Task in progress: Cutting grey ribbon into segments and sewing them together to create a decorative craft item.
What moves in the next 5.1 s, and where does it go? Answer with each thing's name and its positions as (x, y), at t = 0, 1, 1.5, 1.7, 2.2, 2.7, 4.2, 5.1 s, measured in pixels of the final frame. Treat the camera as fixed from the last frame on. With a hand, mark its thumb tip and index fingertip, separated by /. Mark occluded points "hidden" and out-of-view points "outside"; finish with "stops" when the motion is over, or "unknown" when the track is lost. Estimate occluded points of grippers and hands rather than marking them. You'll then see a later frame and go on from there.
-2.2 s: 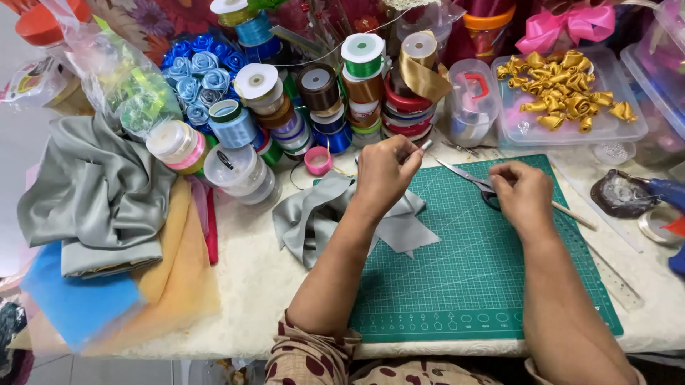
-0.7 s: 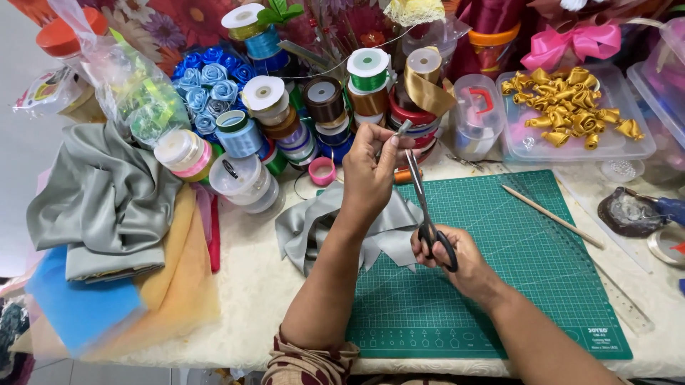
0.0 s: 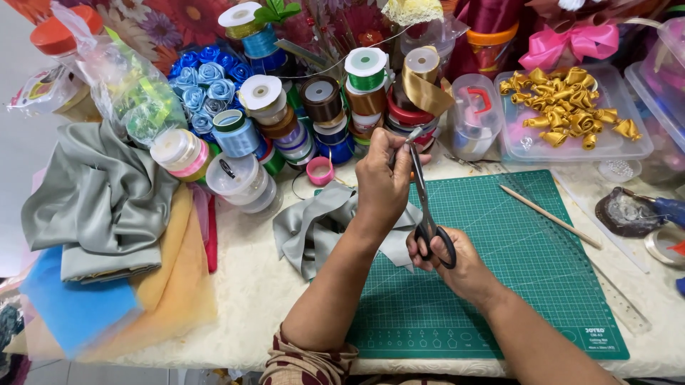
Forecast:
black-handled scissors: (426, 212) (426, 210) (440, 204) (468, 191) (510, 182) (533, 190) (437, 213) (440, 219)
small rolled grey ribbon piece: (414, 135) (414, 135) (411, 134) (424, 152) (463, 192) (473, 190) (423, 168) (421, 175)
left hand: (405, 145)/(408, 145) (404, 148)/(409, 146) (401, 146)/(405, 142) (422, 154)/(424, 152) (446, 191)/(449, 186) (461, 199)/(461, 200) (419, 175)/(423, 178) (417, 185)/(418, 187)
right hand: (431, 234)/(421, 255) (427, 231)/(422, 253) (441, 222)/(433, 243) (461, 205)/(452, 227) (474, 198)/(472, 199) (487, 191)/(496, 193) (427, 242)/(431, 241) (428, 240)/(442, 248)

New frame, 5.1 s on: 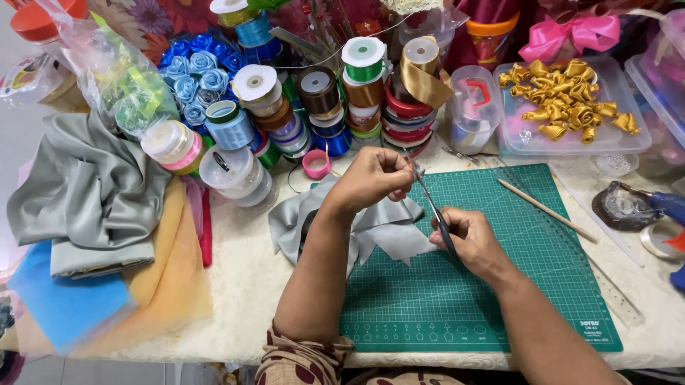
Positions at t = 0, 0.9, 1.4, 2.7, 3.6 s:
black-handled scissors: (437, 214) (475, 274) (465, 263) hidden (522, 235)
small rolled grey ribbon piece: (417, 169) (467, 233) (455, 224) (434, 196) hidden
grey ribbon offcuts: hidden (441, 267) (441, 267) (441, 267) (455, 239)
left hand: (414, 180)/(415, 181) (463, 234)/(459, 240) (452, 222)/(454, 230) (440, 200)/(437, 185) (447, 249)/(452, 228)
right hand: (424, 234)/(439, 243) (466, 292)/(478, 315) (454, 281)/(474, 309) (441, 197)/(434, 191) (536, 122)/(547, 102)

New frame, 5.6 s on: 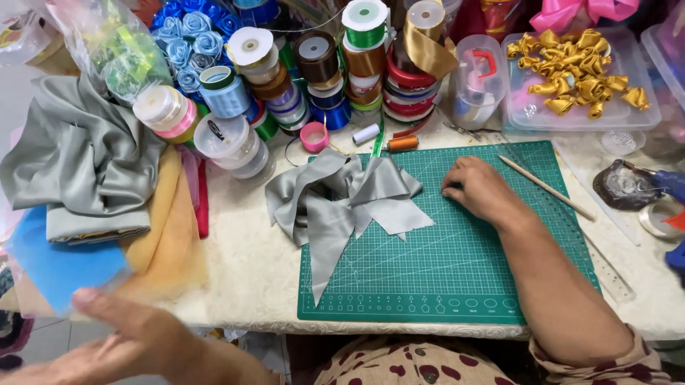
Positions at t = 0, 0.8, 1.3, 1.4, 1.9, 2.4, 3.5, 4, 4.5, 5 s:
thin sewing needle: hidden hidden hidden hidden hidden hidden (425, 175) (436, 168) (436, 171) (440, 165)
right hand: (444, 194)/(444, 191) (451, 189)/(448, 193) (449, 189)/(454, 196) (450, 184)/(454, 190) (458, 195)/(457, 189) (447, 182)/(450, 185) (427, 173)/(424, 172) (437, 161)/(437, 163) (436, 163)/(435, 168) (441, 160)/(440, 164)

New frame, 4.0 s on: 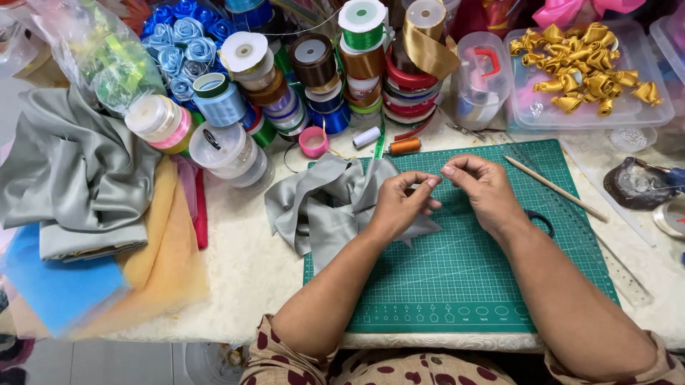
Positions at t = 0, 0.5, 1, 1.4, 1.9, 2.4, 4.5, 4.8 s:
thin sewing needle: (441, 174) (441, 177) (445, 171) (449, 170) (444, 169) (449, 166) (460, 153) (427, 178)
left hand: (436, 180)/(440, 178) (440, 187)/(443, 184) (435, 181)/(440, 182) (433, 177)/(439, 179) (427, 174)/(433, 176) (413, 167)/(420, 168) (31, 347)/(19, 333) (347, 224)/(348, 215)
right hand: (442, 167)/(442, 170) (440, 170)/(440, 175) (446, 166)/(445, 170) (450, 160)/(448, 166) (451, 164)/(454, 160) (453, 163)/(458, 158) (459, 159)/(459, 153) (433, 183)/(426, 177)

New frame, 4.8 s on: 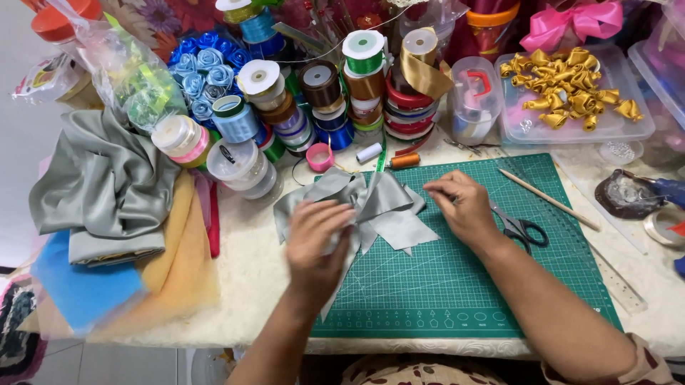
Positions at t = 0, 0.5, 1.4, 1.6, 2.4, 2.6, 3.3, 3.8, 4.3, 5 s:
orange thread spool: (405, 160) (405, 160) (405, 152) (417, 129) (476, 81) stops
white thread spool: (368, 153) (368, 153) (368, 153) (368, 153) (368, 153) (363, 154) (414, 129) (437, 119) (426, 122) (418, 141)
thin sewing needle: (424, 187) (423, 196) (363, 166) (364, 166) (353, 164) (349, 164) (402, 164) (397, 130) (418, 143) (391, 147)
left hand: (348, 226)/(349, 217) (414, 198)/(424, 175) (363, 169)/(365, 164) (364, 168)/(365, 165) (352, 163)/(350, 162) (348, 162)/(346, 162) (406, 165)/(399, 162) (400, 130)/(396, 128) (423, 144)/(419, 144) (393, 148)/(390, 147)
right hand: (430, 192)/(423, 186) (427, 200)/(425, 191) (411, 161)/(410, 148) (419, 138)/(422, 124) (384, 126)/(380, 128) (365, 151)/(361, 149) (417, 136)/(406, 103) (444, 123)/(431, 98) (433, 126)/(423, 103) (418, 146)/(417, 129)

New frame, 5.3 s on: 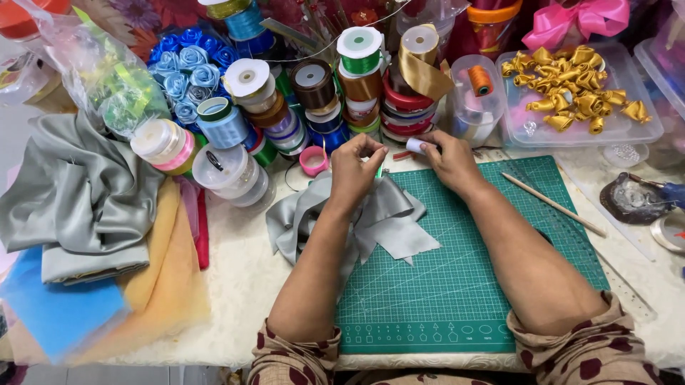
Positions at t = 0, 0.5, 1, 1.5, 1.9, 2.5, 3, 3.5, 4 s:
white thread spool: (421, 147) (419, 153) (416, 166) stops
thin sewing needle: (385, 149) (379, 145) (355, 137) (387, 152) (414, 151) (402, 146) (418, 144) (415, 132) (425, 139)
left hand: (386, 151)/(384, 150) (381, 145)/(379, 142) (354, 140)/(349, 137) (388, 155)/(383, 150) (415, 157)/(411, 153) (403, 150)/(396, 146) (423, 150)/(411, 148) (422, 135)/(414, 131) (432, 142)/(429, 137)
right hand: (420, 143)/(419, 137) (387, 157)/(378, 131) (399, 131)/(399, 127) (400, 160)/(395, 126) (414, 155)/(411, 147) (423, 138)/(421, 141) (423, 141)/(420, 143) (438, 125)/(437, 125) (427, 125)/(424, 130)

